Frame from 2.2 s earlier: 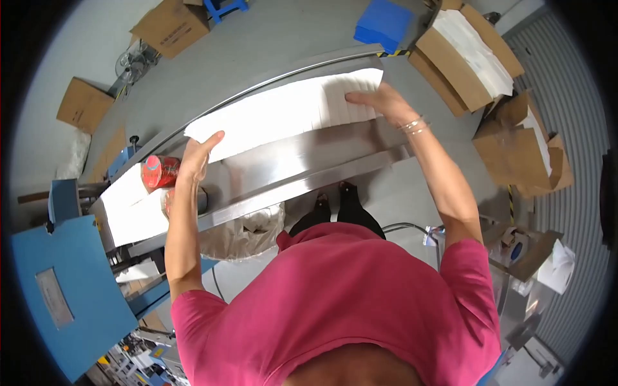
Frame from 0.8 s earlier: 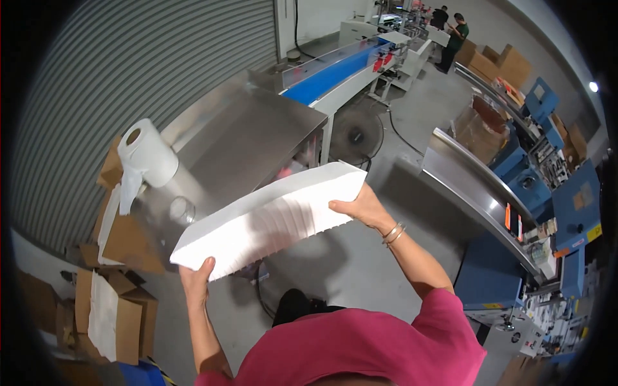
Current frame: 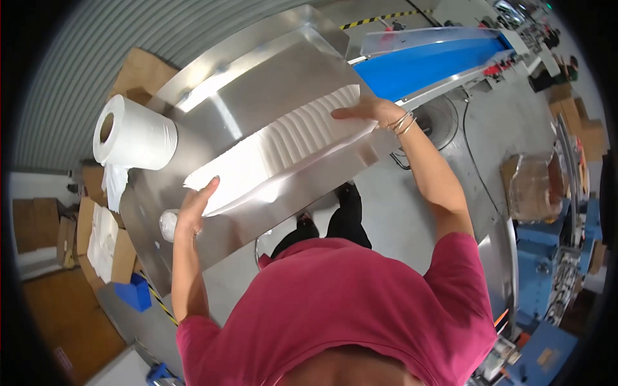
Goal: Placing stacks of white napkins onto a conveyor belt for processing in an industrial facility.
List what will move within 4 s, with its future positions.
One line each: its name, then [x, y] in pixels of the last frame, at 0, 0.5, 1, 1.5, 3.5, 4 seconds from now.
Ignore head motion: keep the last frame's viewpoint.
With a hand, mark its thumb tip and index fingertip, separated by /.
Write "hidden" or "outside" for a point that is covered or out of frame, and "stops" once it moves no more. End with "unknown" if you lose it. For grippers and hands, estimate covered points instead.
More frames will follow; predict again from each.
small white napkin stack: hidden hidden [367, 88] [401, 59] hidden hidden
small white napkin stack: hidden hidden hidden hidden [374, 70] [427, 52]
left hand: [217, 181]/[210, 187] [196, 204]/[198, 206] [185, 212]/[191, 211] [191, 211]/[193, 209] [196, 207]/[200, 202] [197, 205]/[201, 201]
right hand: [338, 120]/[345, 122] [351, 91]/[349, 100] [363, 104]/[359, 95] [361, 98]/[351, 93] [376, 78]/[364, 87] [368, 92]/[362, 90]

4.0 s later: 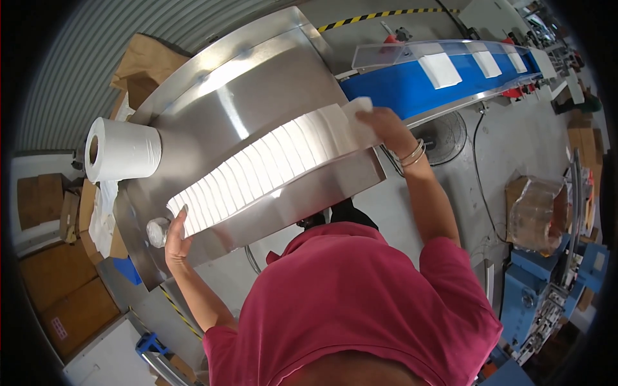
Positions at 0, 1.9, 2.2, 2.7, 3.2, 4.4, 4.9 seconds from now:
long row of white napkins: [266, 166] [275, 162] [275, 162] [270, 162] [275, 160] [276, 156] [283, 154]
small white napkin stack: [359, 114] [520, 62] [520, 62] hidden hidden hidden hidden
small white napkin stack: hidden [368, 91] [519, 59] stops
small white napkin stack: hidden hidden hidden hidden [375, 88] [518, 61] [518, 61]
small white napkin stack: hidden hidden hidden hidden hidden [352, 116] [392, 78]
left hand: [180, 213]/[187, 205] [187, 205]/[193, 196] [187, 203]/[195, 194] [187, 202]/[195, 194] [190, 202]/[197, 194] [207, 192]/[209, 186] [217, 189]/[218, 184]
right hand: [362, 110]/[357, 105] [379, 98]/[369, 97] [342, 116]/[338, 114] [333, 116]/[333, 119] [371, 103]/[359, 107] [350, 130]/[342, 113] [340, 111]/[332, 119]

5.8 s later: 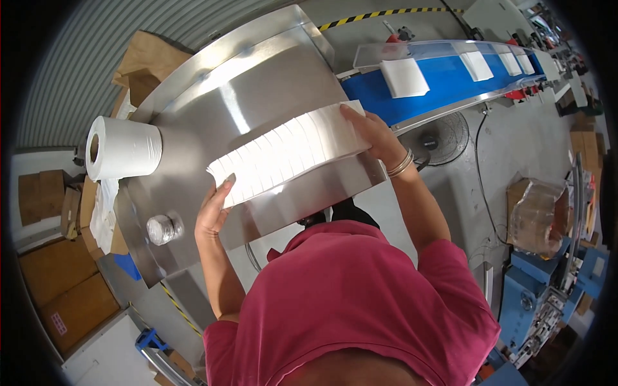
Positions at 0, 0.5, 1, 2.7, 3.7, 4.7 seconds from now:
long row of white napkins: [288, 150] [293, 147] [285, 150] [297, 147] [301, 143] [309, 138]
small white napkin stack: hidden hidden [352, 117] [494, 68] [494, 68] hidden
small white napkin stack: hidden hidden hidden [373, 100] [467, 68] [467, 68]
left hand: [228, 181]/[228, 176] [232, 178]/[230, 174] [233, 177]/[231, 173] [244, 168]/[243, 163] [260, 164]/[249, 162] [276, 155]/[259, 156]
right hand: [346, 109]/[339, 116] [361, 108]/[350, 111] [349, 117]/[358, 117] [381, 103]/[372, 103] [350, 114]/[342, 117] [345, 115]/[342, 116]

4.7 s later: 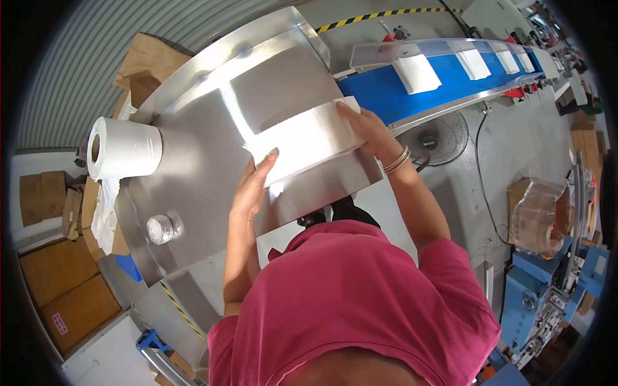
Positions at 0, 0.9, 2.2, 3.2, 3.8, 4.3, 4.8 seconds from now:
long row of white napkins: [304, 138] [304, 139] [314, 137] [314, 135] [320, 136] [322, 133] [325, 133]
small white napkin stack: hidden hidden [367, 93] [495, 63] stops
small white napkin stack: hidden hidden hidden hidden [365, 100] [522, 63] [522, 63]
left hand: [271, 155]/[256, 157] [280, 153]/[257, 160] [295, 144]/[267, 154] [314, 139]/[294, 136] [316, 138]/[285, 147] [326, 133]/[305, 133] [321, 136]/[309, 132]
right hand: [339, 115]/[337, 116] [343, 102]/[333, 113] [374, 96]/[359, 100] [333, 115]/[329, 115] [379, 99]/[369, 98] [332, 110]/[332, 115] [341, 119]/[337, 115]

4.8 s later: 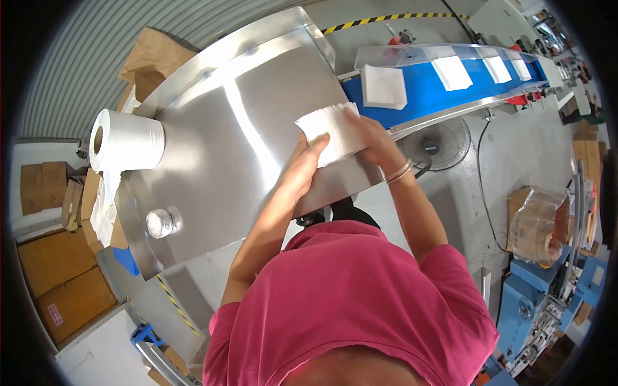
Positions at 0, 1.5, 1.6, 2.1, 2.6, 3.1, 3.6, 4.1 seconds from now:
long row of white napkins: [330, 133] [369, 100] [379, 96] hidden hidden hidden hidden hidden
left hand: [326, 135]/[314, 131] [354, 136]/[356, 110] [354, 138]/[355, 110] [317, 179]/[313, 161] [226, 270]/[213, 261] [161, 289]/[155, 286] [146, 342]/[153, 350] [173, 363]/[180, 371]
right hand: [347, 120]/[343, 115] [383, 97]/[377, 95] [393, 91]/[387, 89] [401, 70]/[407, 59] [168, 268]/[160, 263] [166, 259]/[166, 251] [134, 258]/[135, 255] [126, 255]/[128, 256]

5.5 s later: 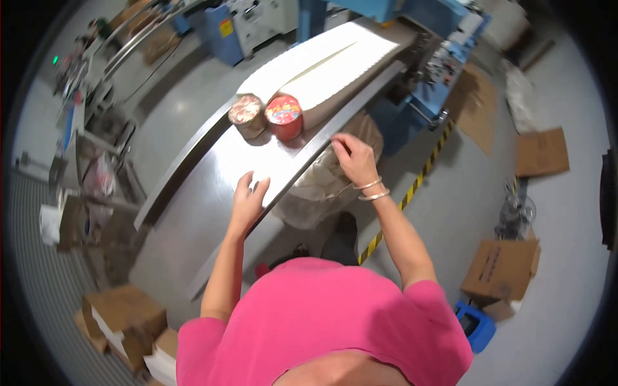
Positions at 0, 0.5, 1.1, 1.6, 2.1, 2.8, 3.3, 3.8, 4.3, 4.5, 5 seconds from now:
long row of white napkins: [295, 60] [295, 60] [295, 60] [295, 60] [300, 55] [305, 61] [303, 63] [301, 64] [298, 68] [277, 81] [180, 170]
red can: [284, 116] [279, 129] [288, 125] [281, 132] stops
tape-wrapped patterned can: [248, 116] [248, 116] [243, 116] [256, 155] [262, 171] stops
left hand: [265, 180]/[255, 175] [275, 133]/[267, 135] [263, 130]/[239, 127] [269, 167]/[253, 145] [238, 102]/[245, 115] [253, 101]/[245, 107] [253, 103]/[243, 109] [254, 101]/[245, 108] [248, 100]/[241, 110] [235, 112]/[230, 122] [144, 229]/[145, 231]
right hand: [336, 143]/[336, 138] [300, 130]/[292, 121] [292, 116]/[282, 104] [262, 112]/[250, 105] [287, 100]/[282, 90] [348, 33]/[349, 32] [349, 33]/[348, 33] [350, 36]/[348, 37] [335, 42]/[351, 38] [316, 52]/[333, 47] [228, 132]/[246, 123]

